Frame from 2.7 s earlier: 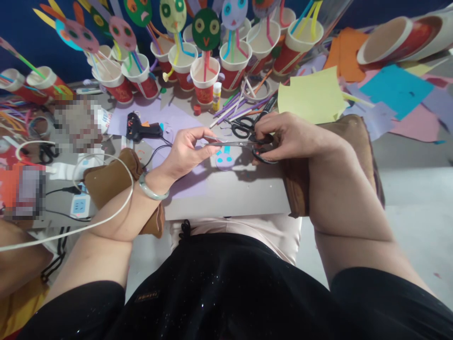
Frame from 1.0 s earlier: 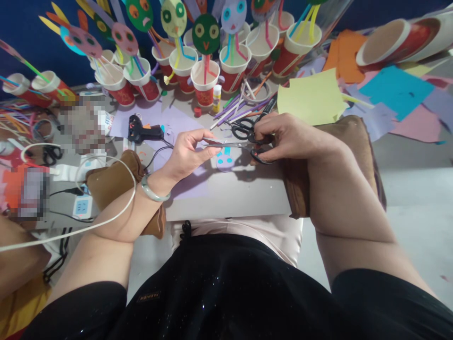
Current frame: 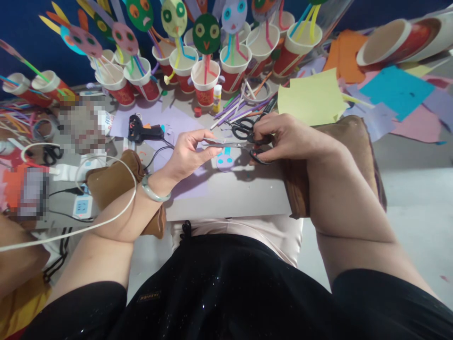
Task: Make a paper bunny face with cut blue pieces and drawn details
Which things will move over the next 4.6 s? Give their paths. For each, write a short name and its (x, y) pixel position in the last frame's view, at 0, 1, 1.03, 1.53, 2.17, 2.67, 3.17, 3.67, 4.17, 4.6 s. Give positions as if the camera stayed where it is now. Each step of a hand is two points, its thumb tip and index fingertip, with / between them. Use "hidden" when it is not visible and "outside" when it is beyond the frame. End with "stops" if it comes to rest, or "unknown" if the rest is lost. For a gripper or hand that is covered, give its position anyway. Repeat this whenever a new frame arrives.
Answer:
black-handled scissors: (247, 145) (246, 145) (246, 145) (246, 144) (246, 145) (245, 145) (265, 120) (234, 133) stops
right hand: (247, 159)/(267, 147) (247, 156)/(267, 146) (247, 156)/(267, 146) (247, 156)/(267, 146) (246, 157)/(266, 145) (245, 157)/(265, 146) (256, 136)/(266, 134) (225, 147)/(236, 148) (222, 151)/(235, 150) (221, 151)/(235, 150)

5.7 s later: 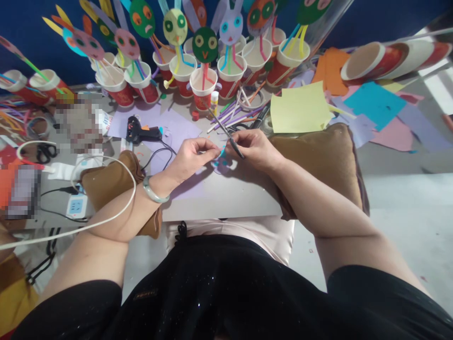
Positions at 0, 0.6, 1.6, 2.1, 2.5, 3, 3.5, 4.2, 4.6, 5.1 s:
black-handled scissors: (229, 137) (227, 138) (237, 134) (227, 139) (227, 139) (235, 140) (230, 146) stops
left hand: (222, 152)/(218, 155) (222, 153)/(219, 154) (222, 149)/(216, 151) (224, 152)/(219, 152) (224, 151)/(220, 152) (219, 148)/(215, 149) (221, 147)/(214, 145) stops
right hand: (220, 151)/(231, 151) (220, 154)/(230, 153) (227, 146)/(236, 147) (221, 154)/(230, 153) (220, 154)/(229, 154) (229, 165)/(243, 149) (233, 170)/(245, 149) (230, 169)/(247, 150) stops

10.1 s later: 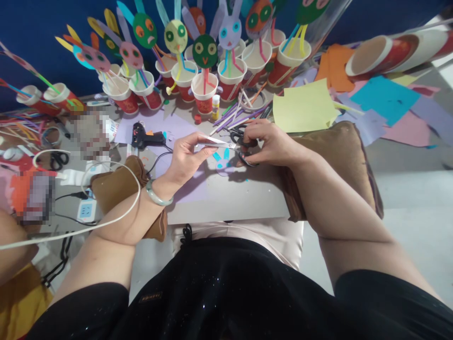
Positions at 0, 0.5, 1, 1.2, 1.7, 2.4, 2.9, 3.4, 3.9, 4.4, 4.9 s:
black-handled scissors: (236, 146) (236, 146) (237, 146) (236, 146) (255, 138) (229, 139) (228, 139) (232, 136) stops
left hand: (221, 147)/(217, 144) (221, 148)/(216, 144) (222, 149)/(216, 145) (223, 149)/(218, 145) (222, 147)/(218, 146) (226, 151)/(221, 155) (219, 153)/(221, 156) (224, 155)/(222, 158) (226, 149)/(222, 154) stops
right hand: (235, 160)/(252, 150) (236, 159)/(253, 149) (236, 158)/(253, 149) (236, 159)/(253, 149) (246, 148)/(253, 145) (221, 155)/(231, 153) (222, 154)/(232, 155) (223, 147)/(236, 150) stops

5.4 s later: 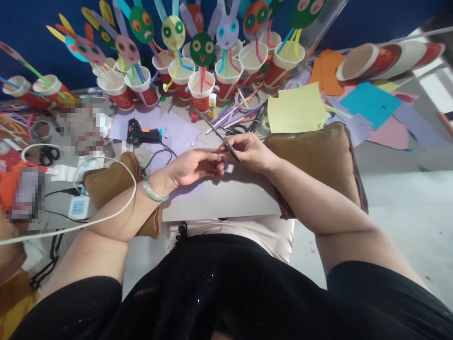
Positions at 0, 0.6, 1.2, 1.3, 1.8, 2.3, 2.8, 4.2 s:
black-handled scissors: (224, 141) (225, 139) (226, 138) (226, 138) (235, 138) (230, 146) stops
tiny paper piece: (222, 153) (221, 153) (220, 150) (221, 150) (214, 146) stops
left hand: (222, 157)/(222, 160) (223, 159)/(218, 163) (224, 154)/(218, 155) (223, 152)/(217, 154) (217, 147)/(213, 149) (215, 149)/(211, 147) stops
right hand: (222, 157)/(223, 154) (218, 156)/(226, 154) (218, 148)/(228, 153) (220, 147)/(230, 151) (231, 161)/(249, 144) (233, 165)/(241, 150) stops

